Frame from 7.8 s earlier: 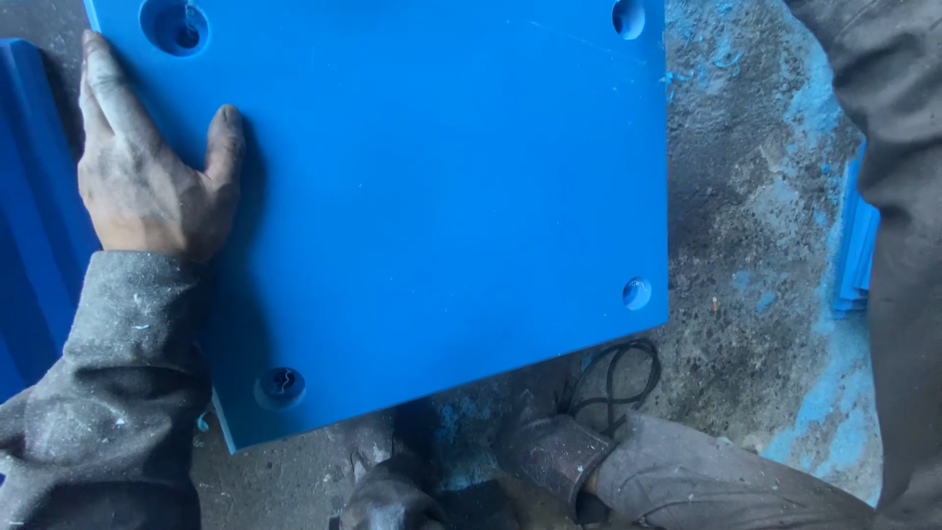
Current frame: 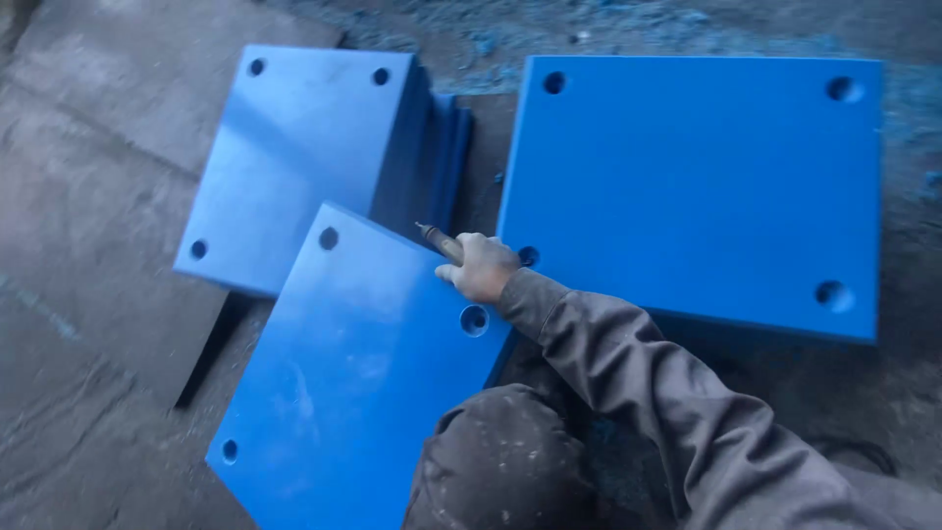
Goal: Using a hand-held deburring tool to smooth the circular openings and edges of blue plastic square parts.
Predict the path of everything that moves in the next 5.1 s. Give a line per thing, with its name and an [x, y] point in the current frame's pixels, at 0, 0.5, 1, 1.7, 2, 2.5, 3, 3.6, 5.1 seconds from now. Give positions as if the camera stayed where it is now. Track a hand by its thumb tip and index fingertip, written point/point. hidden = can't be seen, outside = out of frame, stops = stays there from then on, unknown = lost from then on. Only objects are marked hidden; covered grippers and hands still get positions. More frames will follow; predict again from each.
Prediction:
hand-held deburring tool: [445, 244] [822, 184] [874, 246] [878, 256] [838, 224] [839, 254] [876, 257] [618, 222] [575, 183]
blue plastic plate with four holes: [353, 383] [545, 193] [684, 160] [656, 145] stops
right hand: [438, 274]/[457, 260] [774, 197]/[788, 197] [841, 242]/[849, 259] [877, 262]/[889, 248] [841, 231]/[860, 222] [867, 267]/[870, 262] [871, 265]/[888, 260] [628, 237]/[622, 211] [588, 187]/[598, 190]

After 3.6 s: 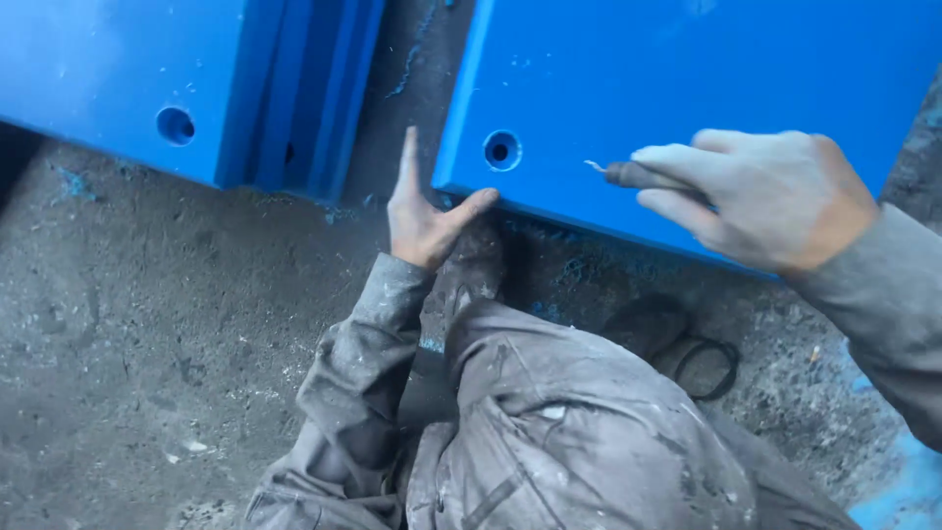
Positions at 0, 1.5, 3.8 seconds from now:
hand-held deburring tool: [640, 175] [600, 101] outside
left hand: [499, 199]/[418, 123] [475, 215]/[434, 146] [591, 25]/outside
right hand: [651, 204]/[648, 158] [626, 119]/[628, 119] outside

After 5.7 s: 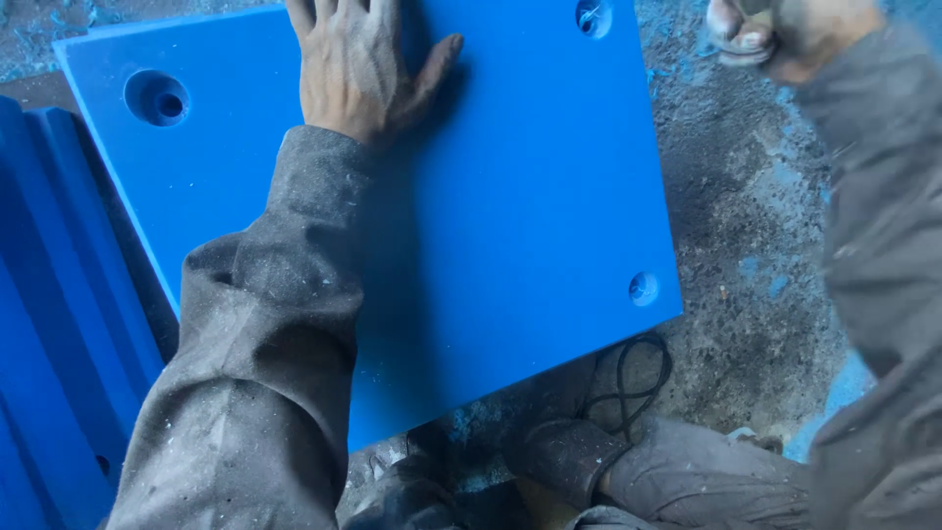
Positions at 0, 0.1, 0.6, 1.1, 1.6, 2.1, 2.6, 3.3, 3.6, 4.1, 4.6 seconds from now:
hand-held deburring tool: [755, 12] [758, 15] [771, 30] [664, 208] [107, 493] outside [310, 387] [656, 210] [701, 262] [621, 239] [646, 265]
blue plastic plate with four holes: outside outside outside outside outside outside outside [380, 253] [387, 287] stops
right hand: outside/[698, 13] outside/[710, 7] outside [626, 230]/[627, 213] outside/[104, 482] outside/[57, 518] [288, 442]/[327, 397] [627, 228]/[633, 191] [672, 289]/[691, 241] [626, 260]/[627, 237] [651, 319]/[645, 304]

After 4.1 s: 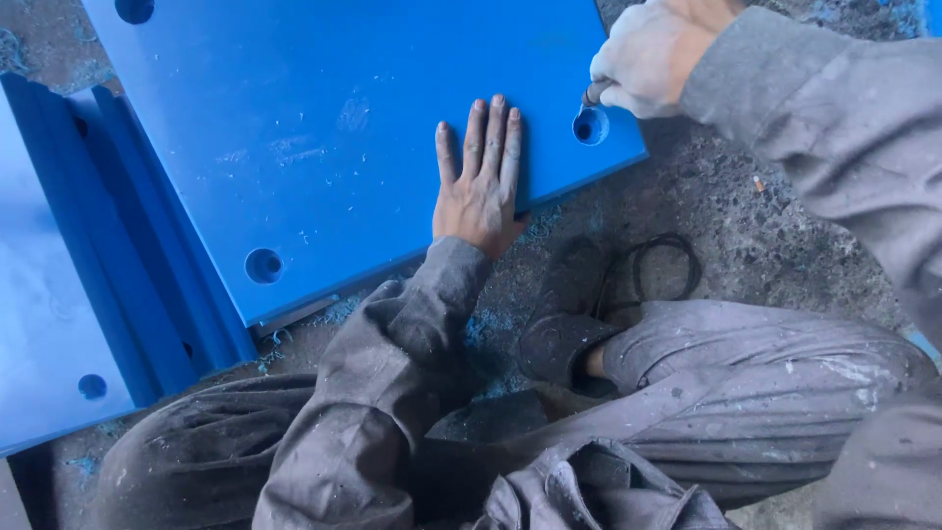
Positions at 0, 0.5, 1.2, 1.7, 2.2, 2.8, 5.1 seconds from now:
hand-held deburring tool: [595, 93] [618, 108] [654, 133] [633, 94] [525, 176] [242, 206] hidden
left hand: [523, 233]/[513, 119] [527, 216]/[499, 117] [533, 217]/[498, 121] [488, 215]/[454, 138] [218, 200]/[220, 180] [230, 221]/[219, 192] [239, 114]/[158, 122]
right hand: [600, 111]/[603, 93] [629, 161]/[625, 152] [653, 149]/[652, 116] [631, 113]/[642, 79] [519, 197]/[503, 155] [258, 216]/[252, 194] [164, 44]/[167, 39]

